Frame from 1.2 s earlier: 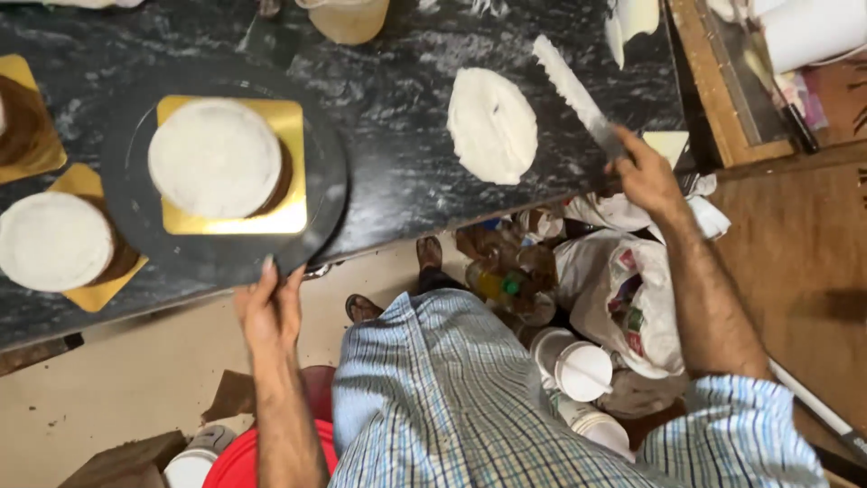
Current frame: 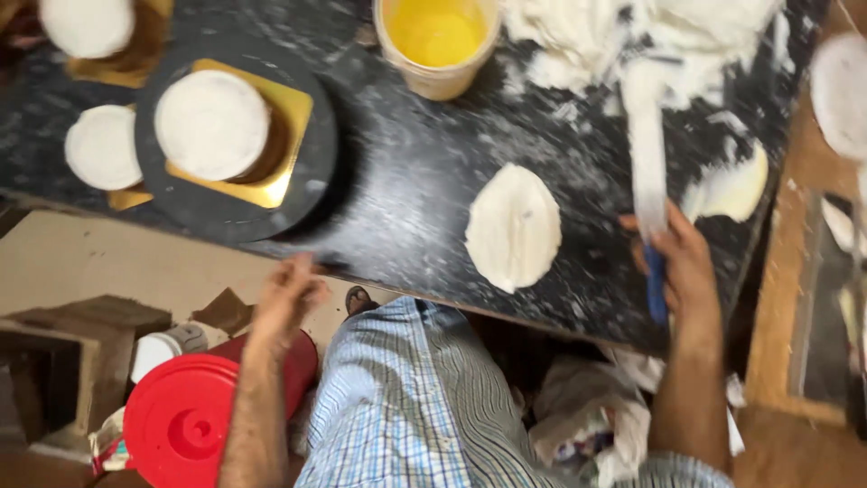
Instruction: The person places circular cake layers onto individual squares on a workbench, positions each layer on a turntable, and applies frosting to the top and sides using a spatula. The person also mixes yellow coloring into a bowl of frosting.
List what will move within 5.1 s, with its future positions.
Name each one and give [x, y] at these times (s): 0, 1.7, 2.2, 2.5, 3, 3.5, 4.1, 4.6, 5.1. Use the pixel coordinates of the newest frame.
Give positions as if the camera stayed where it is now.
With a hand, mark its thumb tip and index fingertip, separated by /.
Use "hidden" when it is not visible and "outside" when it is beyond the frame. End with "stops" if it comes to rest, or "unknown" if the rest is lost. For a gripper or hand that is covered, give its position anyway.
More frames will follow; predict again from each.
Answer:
blue-handled spatula: [650, 203] [457, 239] [527, 334] [481, 316] [475, 300] [515, 315] [533, 290] [459, 266] [456, 255]
plastic tub of yellow glaze: [436, 38] [469, 158] [445, 136] [424, 118] [391, 88] stops
mound of frosting: [512, 228] [512, 228] [530, 251] [525, 247] [516, 230] [492, 222] [523, 237] [496, 237] [472, 198]
left hand: [304, 260]/[308, 261] [424, 187]/[399, 122] unknown
right hand: [653, 232]/[645, 202] [494, 282]/[518, 237] [532, 380]/[555, 364] [477, 344]/[495, 316] [473, 324]/[486, 293] [529, 340]/[542, 310] [522, 320]/[544, 303] [449, 310]/[470, 290] [419, 276]/[442, 258]

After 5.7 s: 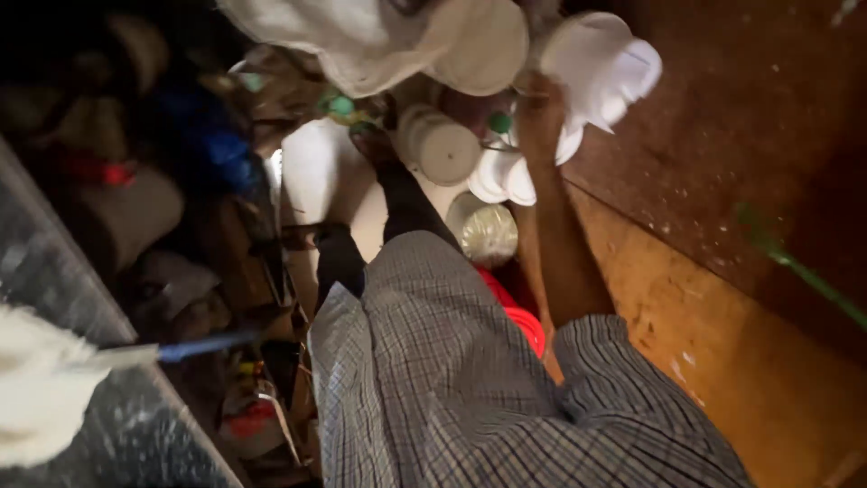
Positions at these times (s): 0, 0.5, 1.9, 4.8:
left hand: [109, 406]/[52, 404] [149, 394]/[86, 387] outside unknown
right hand: [534, 96]/[535, 83] [552, 69]/[585, 44] [14, 458]/outside [337, 291]/[323, 284]

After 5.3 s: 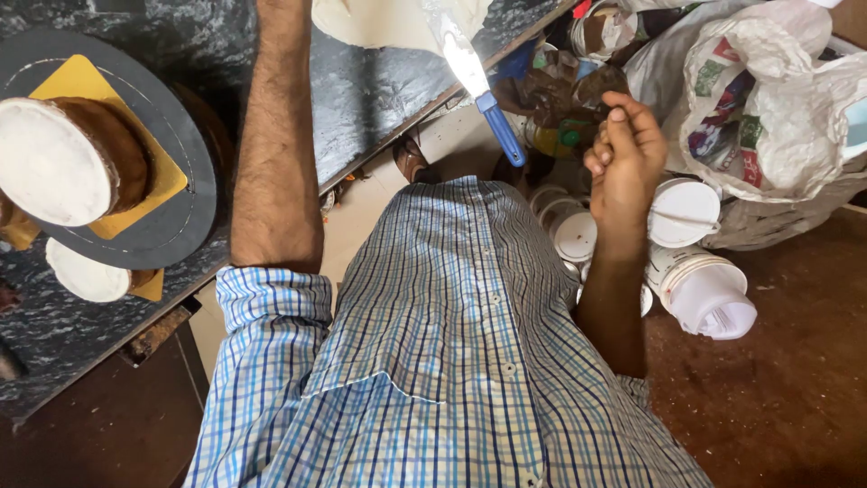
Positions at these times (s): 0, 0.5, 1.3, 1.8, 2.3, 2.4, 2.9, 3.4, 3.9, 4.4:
blue-handled spatula: [467, 70] [467, 70] [467, 70] [467, 70] [467, 70] [467, 70] outside outside outside outside
white bottle with green label: hidden outside outside [793, 263] hidden hidden hidden hidden hidden hidden
mound of frosting: [396, 22] [396, 22] [396, 22] [396, 22] [396, 22] [396, 22] [396, 22] outside outside outside
right hand: [615, 113]/[610, 100] [436, 94]/[439, 51] [556, 8]/outside [727, 235]/[787, 264] [708, 232]/[723, 251] [690, 235]/[707, 250] [480, 65]/outside outside [390, 14]/outside outside

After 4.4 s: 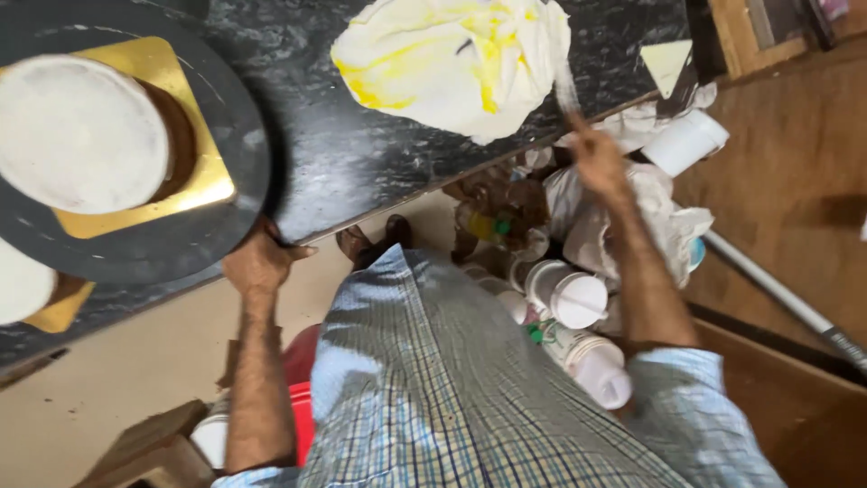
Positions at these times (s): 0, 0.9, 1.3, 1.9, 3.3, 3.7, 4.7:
blue-handled spatula: [566, 92] [433, 130] [359, 124] [561, 67] [417, 139] [436, 82] [419, 133]
mound of frosting: [454, 61] [443, 48] [425, 47] [459, 45] [442, 38] [444, 38] [422, 53]
left hand: [315, 250]/[272, 240] [314, 236]/[272, 209] [312, 237]/[270, 210] [316, 232]/[280, 226] [325, 226]/[286, 211] [324, 227]/[284, 215] [332, 232]/[289, 211]
right hand: [558, 144]/[557, 119] [476, 166]/[477, 143] [434, 153]/[424, 119] [563, 121]/[564, 94] [463, 187]/[459, 142] [467, 124]/[462, 96] [431, 179]/[447, 150]

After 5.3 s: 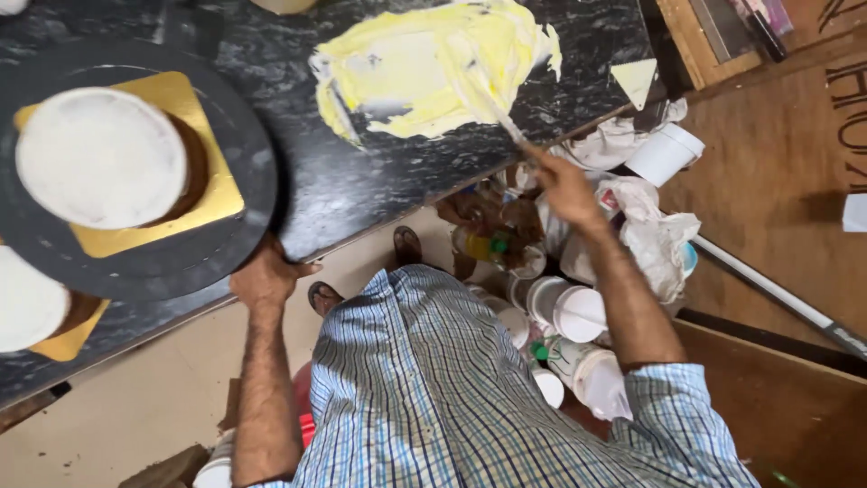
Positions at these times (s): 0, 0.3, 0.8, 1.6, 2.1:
blue-handled spatula: [504, 119] [580, 94] [505, 101] [411, 139] [349, 130]
mound of frosting: [431, 68] [437, 62] [440, 64] [442, 77] [414, 96]
right hand: [537, 172]/[529, 138] [581, 117]/[591, 86] [519, 152]/[502, 114] [457, 184]/[454, 165] [372, 174]/[367, 148]

